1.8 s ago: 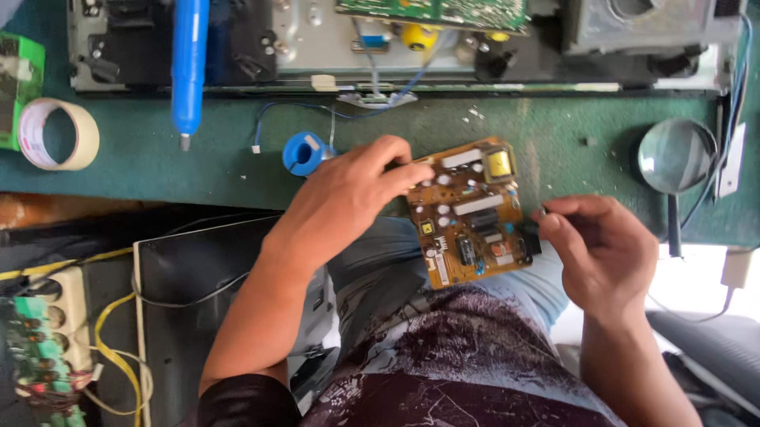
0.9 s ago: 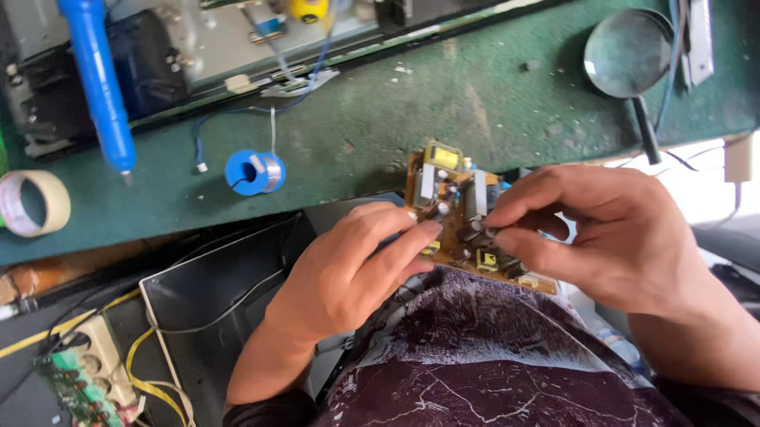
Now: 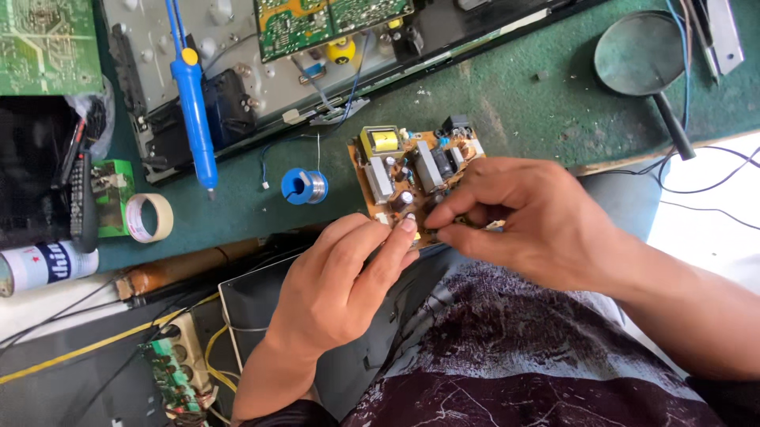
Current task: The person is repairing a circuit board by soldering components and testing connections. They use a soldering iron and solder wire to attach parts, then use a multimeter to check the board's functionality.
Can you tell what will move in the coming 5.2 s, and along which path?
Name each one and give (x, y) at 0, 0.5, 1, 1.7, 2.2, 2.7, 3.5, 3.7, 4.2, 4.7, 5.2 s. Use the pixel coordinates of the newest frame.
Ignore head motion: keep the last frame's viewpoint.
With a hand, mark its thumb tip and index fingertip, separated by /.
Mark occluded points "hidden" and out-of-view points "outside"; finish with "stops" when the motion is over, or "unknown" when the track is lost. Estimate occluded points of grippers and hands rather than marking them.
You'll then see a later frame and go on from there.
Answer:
brown and green circuit board: (416, 180) (425, 175) (425, 174) (424, 175) (421, 173) (421, 180) (438, 203) (438, 206) (442, 202) (410, 182) (443, 170)
left hand: (409, 248)/(407, 223) (419, 249)/(419, 221) (420, 246)/(422, 220) (417, 244)/(414, 217) (414, 245)/(411, 218) (404, 254)/(397, 226) (424, 271)/(419, 265) (419, 258)/(420, 264) (418, 266)/(418, 262) (337, 230)/(348, 215) (411, 233)/(416, 223)
right hand: (440, 235)/(429, 222) (442, 237)/(428, 231) (440, 236)/(430, 234) (437, 234)/(426, 227) (437, 234)/(428, 232) (446, 249)/(419, 238) (628, 403)/(683, 420) (620, 394)/(681, 412) (577, 377)/outside (549, 219)/(548, 208) (516, 226)/(522, 185)

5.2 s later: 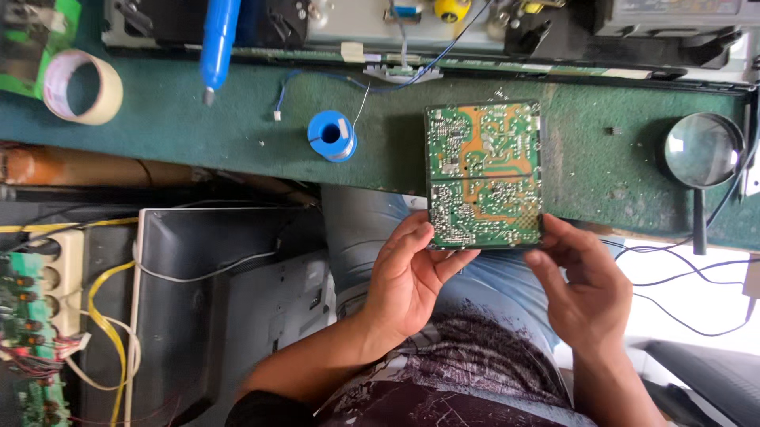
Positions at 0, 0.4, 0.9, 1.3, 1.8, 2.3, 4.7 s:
brown and green circuit board: (483, 176) (488, 168) (484, 172) (496, 170) (495, 171) (502, 179) hidden
blue solder wire spool: (331, 135) (331, 135) (330, 146) (583, 93) (537, 153) (513, 145) (500, 162)
left hand: (429, 227)/(435, 219) (443, 223)/(446, 220) (446, 214)/(435, 217) (438, 216)/(439, 212) (446, 225)/(452, 213) (465, 234)/(471, 224) unknown
right hand: (529, 257)/(550, 220) (510, 206)/(513, 184) (350, 156)/(312, 141) (565, 144)/(537, 76) (546, 187)/(506, 147) (509, 197)/(478, 183) outside

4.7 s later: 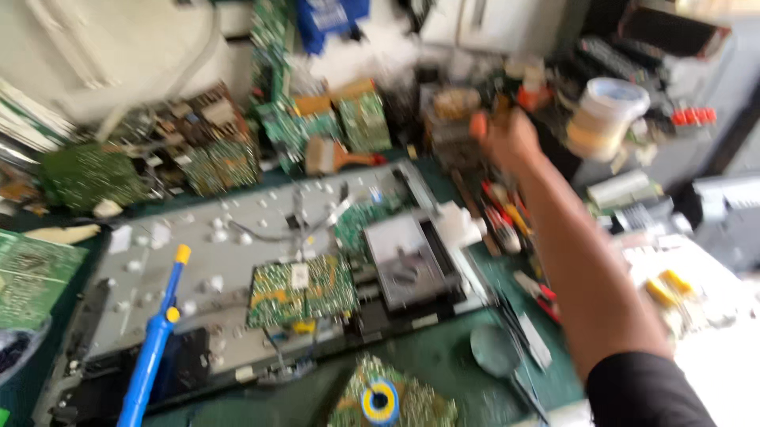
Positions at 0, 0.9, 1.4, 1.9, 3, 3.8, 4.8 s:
brown and green circuit board: hidden (393, 406) (383, 415) (379, 417) stops
orange-handled soldering iron: (480, 126) (512, 301) outside outside (384, 368) outside outside

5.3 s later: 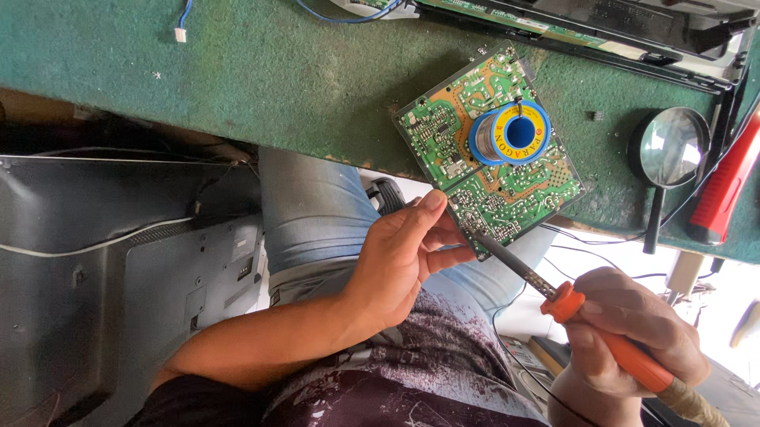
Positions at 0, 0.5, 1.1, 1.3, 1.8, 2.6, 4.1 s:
blue solder wire spool: (511, 134) (511, 134) (615, 164) (638, 261) (567, 310) (520, 320) (375, 252)
orange-handled soldering iron: (565, 304) (674, 200) outside outside (707, 333) (627, 327) (654, 311)
left hand: (438, 199)/(447, 222) (438, 197)/(451, 224) (437, 192)/(451, 213) (436, 190)/(441, 210) (438, 184)/(451, 196) (442, 224)/(445, 232) (436, 245)/(408, 232)
right hand: (578, 327)/(596, 312) (626, 235)/(655, 234) (593, 187)/(740, 188) (659, 305)/outside (574, 341)/(707, 384) (581, 383)/(594, 358) (677, 356)/(693, 315)

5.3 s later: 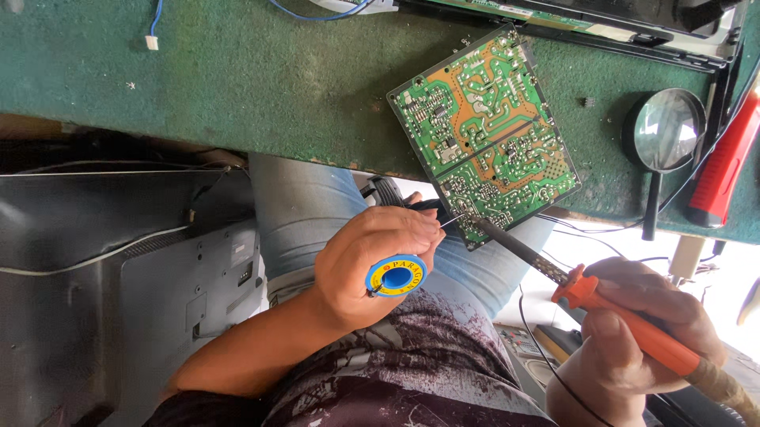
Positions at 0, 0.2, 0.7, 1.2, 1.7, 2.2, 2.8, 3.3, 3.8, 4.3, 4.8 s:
blue solder wire spool: (395, 275) (397, 275) (396, 276) (356, 250) (303, 84) (295, 87) (295, 87) (295, 87) (295, 87) (295, 87) (415, 325)
orange-handled soldering iron: (579, 289) (579, 289) (577, 290) (635, 327) (466, 294) (494, 283) (490, 323) (479, 315) (469, 320) (529, 350) (575, 324)
left hand: (442, 246)/(425, 239) (442, 246)/(426, 240) (442, 246)/(425, 242) (410, 217)/(386, 211) (370, 103)/(310, 46) (377, 271)/(402, 246) (345, 264)/(367, 237) (356, 274)/(392, 263) (370, 253)/(392, 238) (298, 181)/(243, 153) (430, 357)/(434, 279)
right hand: (603, 310)/(614, 289) (601, 311)/(615, 288) (599, 310)/(611, 290) (679, 359)/(669, 341) (475, 311)/(477, 299) (520, 300)/(514, 288) (495, 346)/(514, 340) (486, 337)/(495, 345) (478, 358)/(476, 350) (540, 379)/(545, 357) (491, 372)/(562, 376)

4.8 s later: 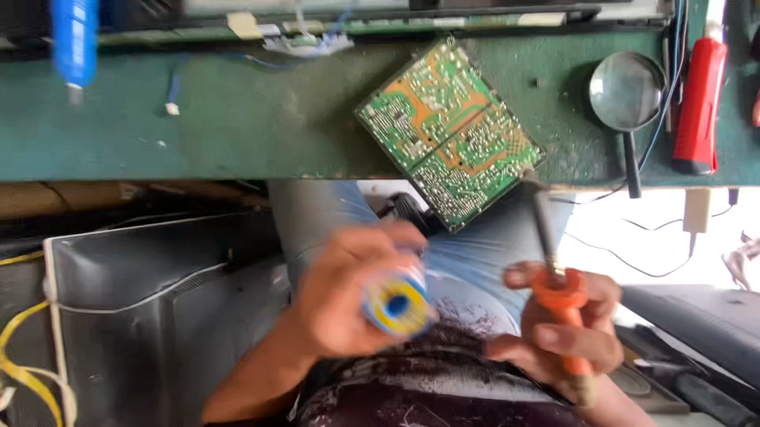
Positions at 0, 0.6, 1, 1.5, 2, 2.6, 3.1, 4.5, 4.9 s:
blue solder wire spool: (398, 305) (374, 275) (349, 232) (355, 234) (360, 239) (361, 239) (358, 241) (371, 245) (361, 240)
orange-handled soldering iron: (559, 292) (557, 282) (634, 287) (565, 272) (552, 266) (551, 265) (548, 263) (551, 265) (556, 266)
left hand: (411, 330)/(405, 261) (424, 279)/(402, 254) (398, 215)/(362, 198) (400, 215)/(367, 196) (403, 221)/(377, 206) (405, 219)/(376, 203) (404, 222)/(378, 207) (412, 225)/(388, 208) (405, 221)/(376, 202)
right hand: (493, 352)/(550, 341) (553, 327)/(536, 299) (629, 310)/(632, 294) (584, 291)/(592, 274) (572, 284)/(581, 267) (574, 283)/(579, 265) (571, 277)/(575, 262) (578, 281)/(579, 266) (581, 283)/(583, 270)

